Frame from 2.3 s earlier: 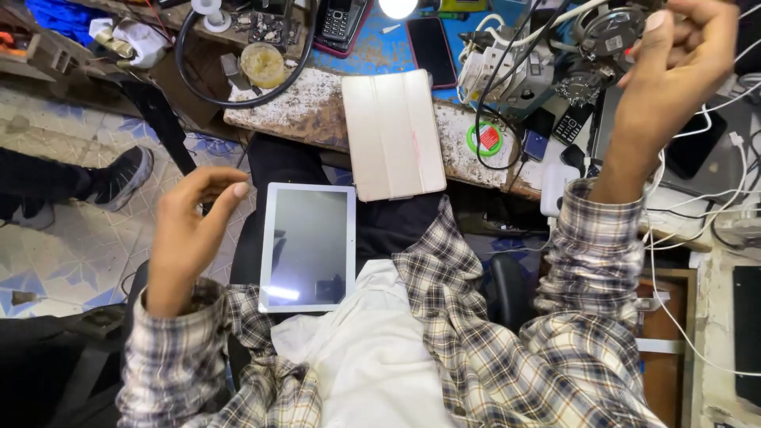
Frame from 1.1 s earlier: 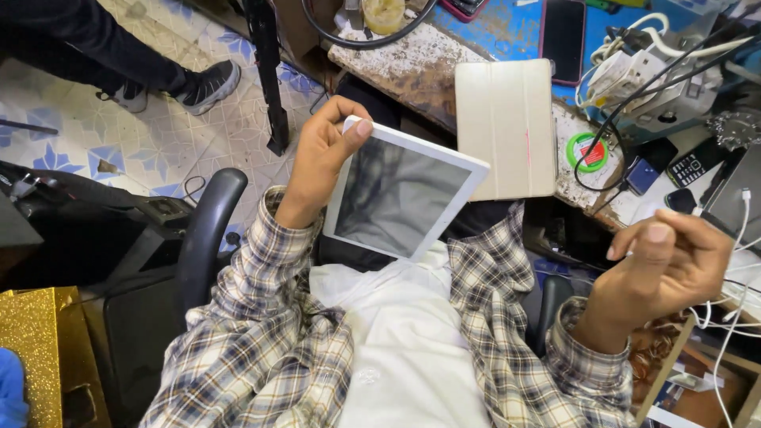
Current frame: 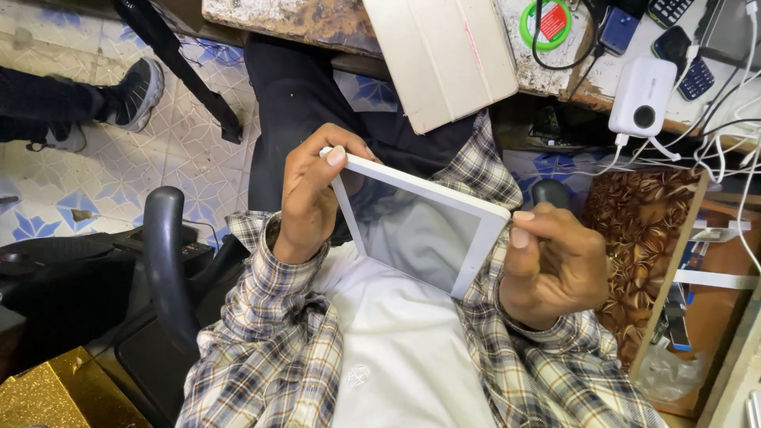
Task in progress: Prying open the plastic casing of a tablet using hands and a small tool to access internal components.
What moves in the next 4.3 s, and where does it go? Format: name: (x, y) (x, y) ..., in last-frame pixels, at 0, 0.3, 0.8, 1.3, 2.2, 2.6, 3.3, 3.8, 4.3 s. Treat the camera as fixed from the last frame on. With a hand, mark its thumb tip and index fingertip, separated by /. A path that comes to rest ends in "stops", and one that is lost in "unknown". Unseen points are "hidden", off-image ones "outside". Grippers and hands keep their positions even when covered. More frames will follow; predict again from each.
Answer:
white tablet: (413, 226) (414, 225) (404, 220) (407, 210) (411, 211) (404, 226) (386, 237) (395, 237) (397, 229)
small thin metal pry tool: hidden hidden hidden (496, 145) (513, 168) hidden hidden hidden hidden
left hand: (339, 149)/(367, 152) (338, 150)/(369, 151) (329, 150)/(368, 154) (320, 149)/(364, 152) (322, 131)/(364, 141) (352, 199)/(369, 196) (377, 213)/(415, 203) (388, 212)/(423, 200) (390, 198)/(421, 184)
right hand: (525, 224)/(524, 217) (527, 215)/(528, 206) (529, 176)/(517, 166) (515, 149)/(502, 145) (528, 176)/(524, 166) (513, 202)/(511, 201) (434, 225)/(433, 214) (431, 214)/(434, 205) (432, 195)/(432, 188)

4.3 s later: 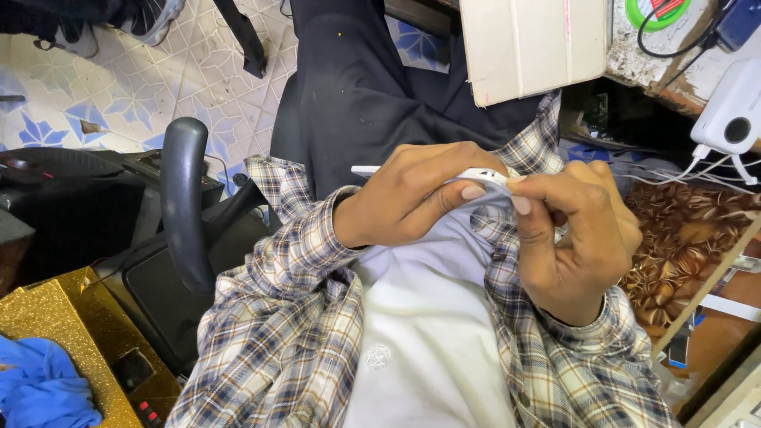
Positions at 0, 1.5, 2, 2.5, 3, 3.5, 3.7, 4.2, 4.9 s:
white tablet: (449, 214) (471, 186) (472, 197) (460, 186) (453, 177) (459, 181) (461, 182) (458, 186) (453, 169)
left hand: (475, 188)/(504, 175) (481, 153)/(502, 135) (482, 150)/(495, 161) (468, 132)/(467, 162) (453, 115)/(459, 151) (462, 121)/(454, 153) (469, 125)/(461, 153) (473, 133)/(457, 156) (434, 106)/(445, 135)
right hand: (523, 193)/(517, 182) (522, 150)/(510, 143) (511, 147)/(498, 147) (513, 155)/(508, 152) (499, 144)/(488, 132) (506, 149)/(495, 146) (518, 159)/(508, 152) (516, 180)/(504, 167) (531, 155)/(518, 149)

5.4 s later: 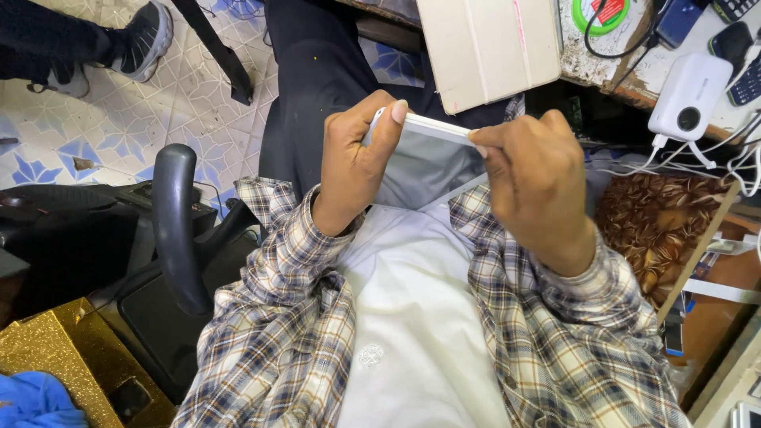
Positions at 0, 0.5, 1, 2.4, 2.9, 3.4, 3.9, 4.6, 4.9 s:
white tablet: (423, 166) (425, 169) (419, 164) (416, 164) (418, 165) (420, 161) (416, 164) (402, 155) (400, 155)
small thin metal pry tool: hidden hidden hidden (523, 130) hidden hidden hidden (504, 150) (501, 148)
left hand: (399, 104)/(410, 134) (407, 114)/(403, 145) (380, 94)/(393, 126) (379, 94)/(395, 126) (379, 95)/(397, 124) (378, 91)/(391, 122) (375, 95)/(383, 132) (352, 76)/(363, 116) (349, 73)/(366, 111)
right hand: (483, 143)/(477, 139) (485, 141)/(476, 145) (509, 147)/(493, 142) (545, 134)/(528, 119) (521, 143)/(505, 142) (518, 134)/(506, 138) (511, 128)/(496, 128) (520, 155)/(510, 149) (521, 152)/(512, 144)

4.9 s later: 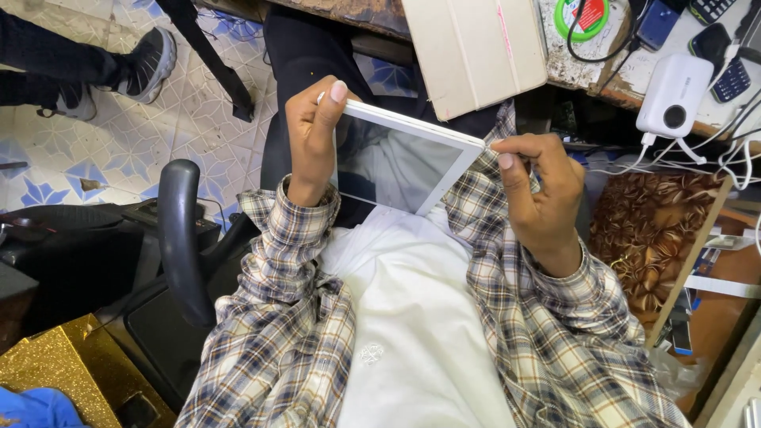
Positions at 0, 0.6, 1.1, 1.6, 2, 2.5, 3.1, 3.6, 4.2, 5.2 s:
white tablet: (392, 159) (393, 159) (389, 158) (411, 170) (405, 169) (405, 165) (414, 151) (415, 152) (402, 153) (405, 142)
small thin metal pry tool: (489, 150) (493, 143) (481, 125) (474, 129) (459, 144) hidden hidden hidden (456, 138) (462, 126)
left hand: (341, 84)/(359, 120) (351, 81)/(357, 121) (327, 74)/(338, 118) (329, 83)/(355, 116) (323, 82)/(351, 112) (321, 82)/(350, 108) (327, 93)/(355, 120) (328, 81)/(354, 112) (316, 77)/(331, 110) (314, 83)/(342, 113)
right hand: (508, 152)/(499, 145) (503, 142)/(497, 144) (492, 121)/(484, 123) (494, 135)/(482, 122) (476, 148)/(463, 136) (471, 141)/(458, 129) (499, 99)/(488, 95) (490, 109)/(485, 100) (468, 147)/(463, 137) (478, 116)/(469, 115)

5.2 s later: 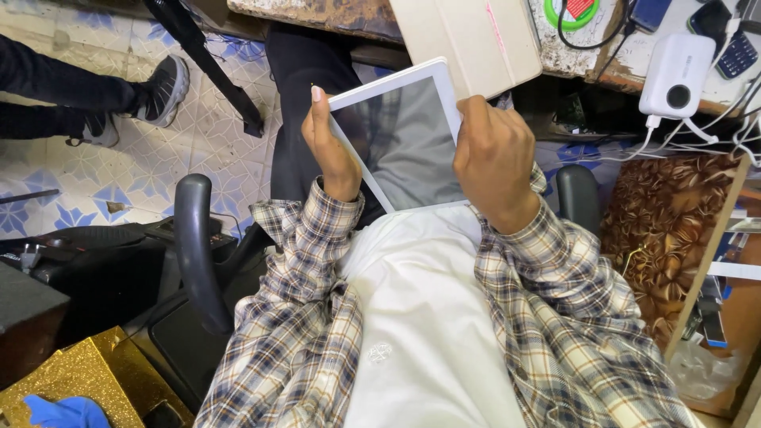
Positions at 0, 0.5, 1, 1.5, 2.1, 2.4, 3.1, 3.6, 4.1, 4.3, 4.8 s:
white tablet: (402, 143) (404, 148) (394, 166) (397, 167) (400, 144) (403, 142) (391, 161) (399, 156) (398, 135) (404, 137) (388, 147)
small thin metal pry tool: (454, 122) (457, 116) (434, 145) (433, 144) (449, 118) (456, 106) (439, 155) (447, 137) (455, 121) (459, 113) (443, 158)
left hand: (310, 94)/(339, 120) (310, 92)/(337, 116) (317, 82)/(336, 120) (318, 85)/(344, 117) (315, 87)/(328, 123) (313, 88)/(342, 116) (317, 84)/(331, 122) (316, 86)/(334, 117) (310, 88)/(322, 121) (312, 86)/(340, 113) (307, 88)/(325, 91)
right hand: (469, 111)/(461, 111) (465, 114)/(463, 115) (446, 149)/(440, 145) (444, 150)/(439, 144) (467, 111)/(458, 114) (459, 104)/(461, 107) (446, 159)/(443, 153) (455, 141)/(452, 143) (465, 113)/(462, 115) (465, 110)/(465, 113) (452, 159)/(449, 157)

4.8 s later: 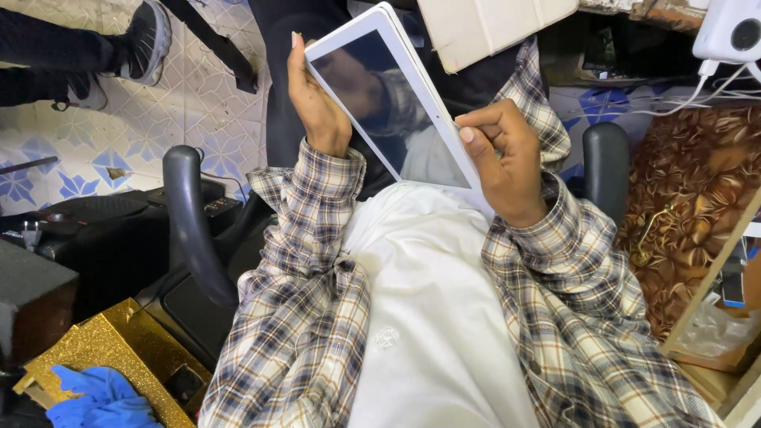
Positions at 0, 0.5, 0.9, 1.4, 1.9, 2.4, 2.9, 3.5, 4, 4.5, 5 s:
white tablet: (392, 109) (398, 104) (398, 105) (401, 94) (401, 89) (394, 96) (391, 92) (382, 100) (378, 101) (377, 102) (371, 110)
small thin metal pry tool: (457, 125) (465, 119) (471, 115) (478, 109) (478, 98) (485, 136) (478, 123) (488, 158) (482, 178) (482, 177) (465, 193)
left hand: (296, 40)/(317, 43) (297, 44)/(302, 28) (297, 42)/(309, 26) (300, 41)/(320, 43) (294, 50)/(299, 31) (291, 50)/(295, 32) (285, 49)/(303, 33) (286, 51)/(304, 37) (286, 51)/(301, 45) (285, 52)/(303, 39) (287, 52)/(304, 46)
right hand: (467, 127)/(463, 123) (473, 128)/(472, 124) (476, 127)/(472, 122) (481, 108)/(483, 113) (484, 96)/(486, 99) (490, 138)/(489, 138) (485, 124)/(484, 122) (499, 158)/(496, 156) (490, 180)/(487, 175) (491, 179)/(488, 173) (475, 196)/(473, 189)

